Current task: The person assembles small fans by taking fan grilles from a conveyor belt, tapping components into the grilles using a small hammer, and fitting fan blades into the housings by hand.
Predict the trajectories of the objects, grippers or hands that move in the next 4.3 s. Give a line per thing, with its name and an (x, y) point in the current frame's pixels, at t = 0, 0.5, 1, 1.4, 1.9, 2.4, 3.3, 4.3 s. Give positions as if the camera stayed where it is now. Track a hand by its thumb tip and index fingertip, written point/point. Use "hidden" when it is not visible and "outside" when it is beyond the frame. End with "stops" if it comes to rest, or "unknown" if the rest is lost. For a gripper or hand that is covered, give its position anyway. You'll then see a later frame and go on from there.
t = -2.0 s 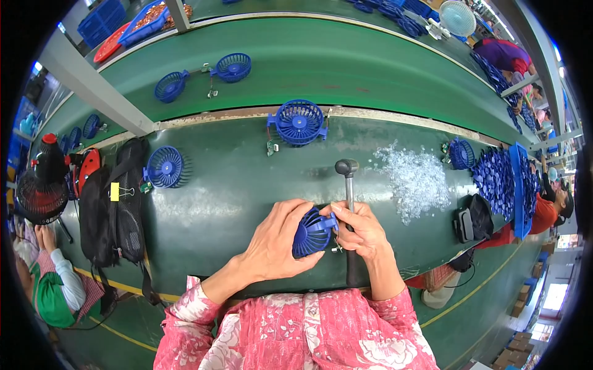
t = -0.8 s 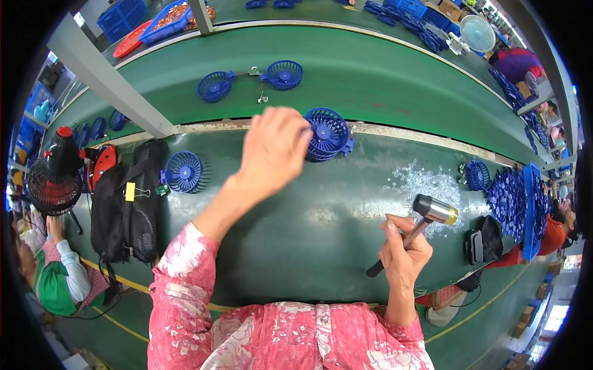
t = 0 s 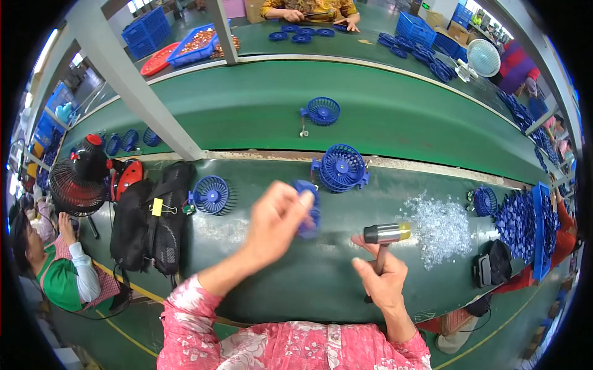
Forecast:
small hammer with yellow tip: (381, 257) (382, 251) (389, 257) (389, 254) (392, 235) (384, 223) (366, 267) (345, 281)
blue fan grille: (307, 209) (356, 257) (369, 267) (364, 280) (368, 267) (367, 262) (353, 235) (331, 258)
blue fan grille: (322, 111) (322, 111) (324, 111) (345, 160) stops
left hand: (308, 196)/(301, 204) (314, 128)/(317, 115) (325, 121)/(323, 118) (341, 179)/(345, 172) (331, 250)/(332, 238) (352, 268)/(358, 265) (341, 250)/(342, 240) (340, 257)/(343, 273)
right hand: (356, 260)/(361, 245) (366, 259)/(360, 252) (377, 264)/(366, 260) (384, 257)/(367, 261) (383, 238)/(370, 238) (374, 225)/(375, 245) (354, 276)/(363, 257) (348, 284)/(347, 271)

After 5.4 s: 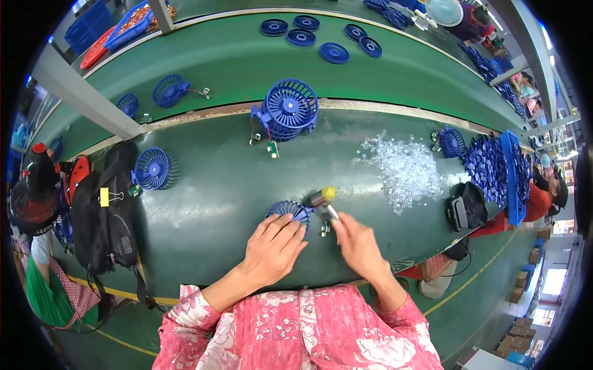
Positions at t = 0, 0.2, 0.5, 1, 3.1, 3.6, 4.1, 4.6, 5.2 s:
small hammer with yellow tip: (335, 216) (365, 172) (359, 158) (354, 188) (372, 198) (365, 199) (354, 201) (370, 202) (364, 208)
blue fan grille: (287, 218) (279, 232) (287, 237) (296, 232) (298, 111) (298, 111) (298, 111) (298, 111) (294, 115)
blue fan grille: (170, 91) (170, 91) (170, 91) (170, 91) (170, 91) (200, 109) (195, 145) (174, 134) (212, 182)
blue fan grille: (127, 105) (127, 105) (127, 105) (127, 105) (127, 105) (168, 120) hidden hidden hidden
left hand: (301, 245)/(304, 231) (293, 252)/(293, 237) (304, 255)/(289, 217) (301, 245)/(297, 204) (220, 93)/(204, 75) (204, 135)/(195, 125) (188, 168)/(184, 164) (187, 147)/(176, 150) (286, 91)/(271, 89)
right hand: (338, 221)/(340, 214) (353, 178)/(358, 177) (358, 162)/(361, 159) (337, 198)/(329, 199) (352, 199)/(347, 198) (347, 203)/(341, 202) (336, 202)/(331, 198) (350, 203)/(344, 200) (350, 210)/(342, 208)

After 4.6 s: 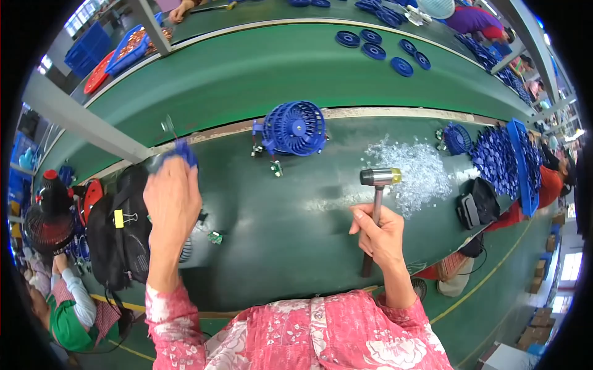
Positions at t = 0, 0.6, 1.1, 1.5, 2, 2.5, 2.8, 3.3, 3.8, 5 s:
small hammer with yellow tip: (377, 208) (372, 215) (341, 166) (329, 142) (487, 167) (479, 182) (483, 183) (475, 169) (490, 180) (350, 212)
blue fan grille: (300, 127) (295, 128) (274, 130) (291, 117) (481, 132) (480, 157) (479, 156) (480, 144) (482, 148) (482, 148)
stack of blue fan grilles: (281, 135) (289, 138) (273, 139) (284, 129) (473, 140) (470, 167) (467, 165) (467, 151) stops
blue fan grille: (176, 159) (219, 201) (219, 201) (219, 201) (219, 201) (219, 201) (219, 201) (219, 201) (219, 201) (225, 207)
left hand: (191, 169)/(181, 172) (282, 105)/(270, 103) (260, 117)/(267, 116) (268, 105)/(275, 111) (470, 118)/(461, 121) (478, 152)/(468, 160) (465, 155)/(452, 153) (348, 172)/(348, 172) (250, 215)/(251, 210) (246, 216)/(238, 218)
right hand: (357, 211)/(351, 209) (357, 218)/(350, 216) (333, 155)/(320, 156) (322, 126)/(314, 136) (490, 154)/(481, 157) (484, 168)/(482, 170) (484, 170)/(485, 172) (476, 159)/(479, 160) (489, 168)/(488, 167) (320, 213)/(319, 216)

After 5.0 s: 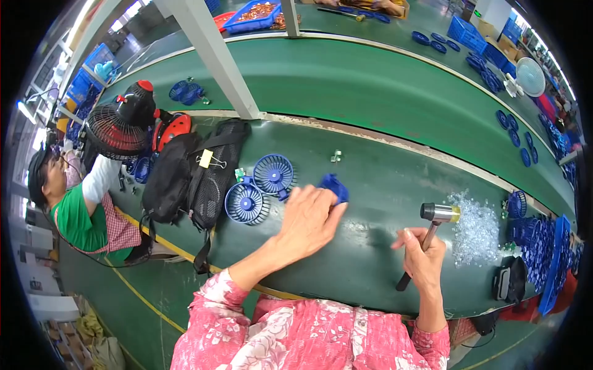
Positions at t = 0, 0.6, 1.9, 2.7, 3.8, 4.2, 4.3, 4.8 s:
small hammer with yellow tip: (426, 240) (428, 222) (401, 235) (362, 252) (404, 250) (437, 235) (427, 228) (415, 228)
blue fan grille: (330, 194) (394, 224) (372, 201) (372, 213) (368, 233) (341, 221) (326, 215) (321, 208)
left hand: (341, 210)/(332, 209) (344, 206)/(346, 195) (371, 219)/(374, 219) (352, 214)/(357, 224) (363, 258)/(375, 244) (340, 244)/(348, 223) (330, 238)/(336, 217) (318, 226)/(319, 197)
right hand: (405, 232)/(400, 235) (408, 221)/(405, 215) (382, 252)/(386, 239) (364, 254)/(366, 244) (402, 257)/(407, 245) (433, 238)/(436, 231) (427, 233)/(432, 224) (421, 236)/(423, 235)

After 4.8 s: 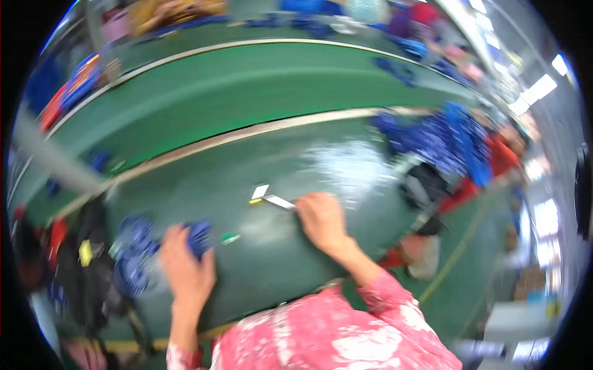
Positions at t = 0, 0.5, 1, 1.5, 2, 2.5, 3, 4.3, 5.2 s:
small hammer with yellow tip: (289, 205) (299, 212) stops
blue fan grille: (194, 240) (171, 243) stops
blue fan grille: (391, 123) (391, 123) (391, 123) (391, 123) (391, 123) (391, 123) (389, 126) (402, 133) (413, 126)
blue fan blade: hidden hidden hidden hidden (436, 143) (434, 139) (446, 150) (421, 111) (419, 112)
left hand: (203, 256)/(185, 232) (237, 275)/(235, 258) (252, 264)/(232, 240) (242, 272)/(224, 247) (245, 282)/(228, 256) (238, 252)/(231, 233) (384, 126)/(376, 117) (399, 149)/(388, 141) (405, 146)/(392, 136)
right hand: (301, 208)/(304, 206) (355, 239)/(358, 250) (350, 240)/(355, 253) (369, 260)/(370, 266) (431, 151)/(432, 146) (432, 146)/(437, 143) (451, 183)/(435, 177) (421, 142)/(416, 122) (418, 139)/(415, 115)

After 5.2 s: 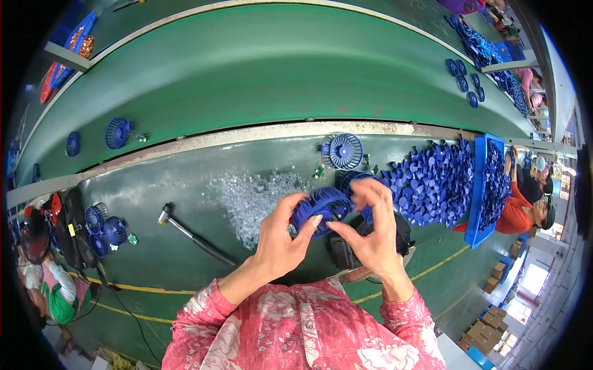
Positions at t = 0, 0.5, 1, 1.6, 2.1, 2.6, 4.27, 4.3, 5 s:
blue fan grille: (322, 211) (312, 216) (311, 220) (304, 141) (331, 62) stops
blue fan grille: (118, 132) (118, 132) (118, 132) (118, 132) (118, 132) (139, 122) (163, 130) (172, 142) (299, 217)
blue fan blade: (326, 209) (315, 215) (312, 220) (305, 142) (331, 63) stops
blue fan blade: hidden hidden hidden hidden (403, 173) (418, 177) (326, 212) (321, 212) (295, 208)
left hand: (315, 220)/(305, 198) (310, 223)/(300, 199) (308, 228)/(298, 205) (294, 137)/(283, 123) (215, 110)/(194, 87) (157, 132)/(140, 131) (150, 137)/(148, 124) (172, 148)/(173, 131) (296, 232)/(290, 192)
right hand: (333, 224)/(351, 187) (326, 227)/(336, 193) (314, 230)/(319, 199) (371, 170)/(372, 160) (396, 174)/(409, 168) (408, 177)/(418, 184) (325, 229)/(330, 206) (321, 226)/(327, 200) (309, 223)/(313, 197)

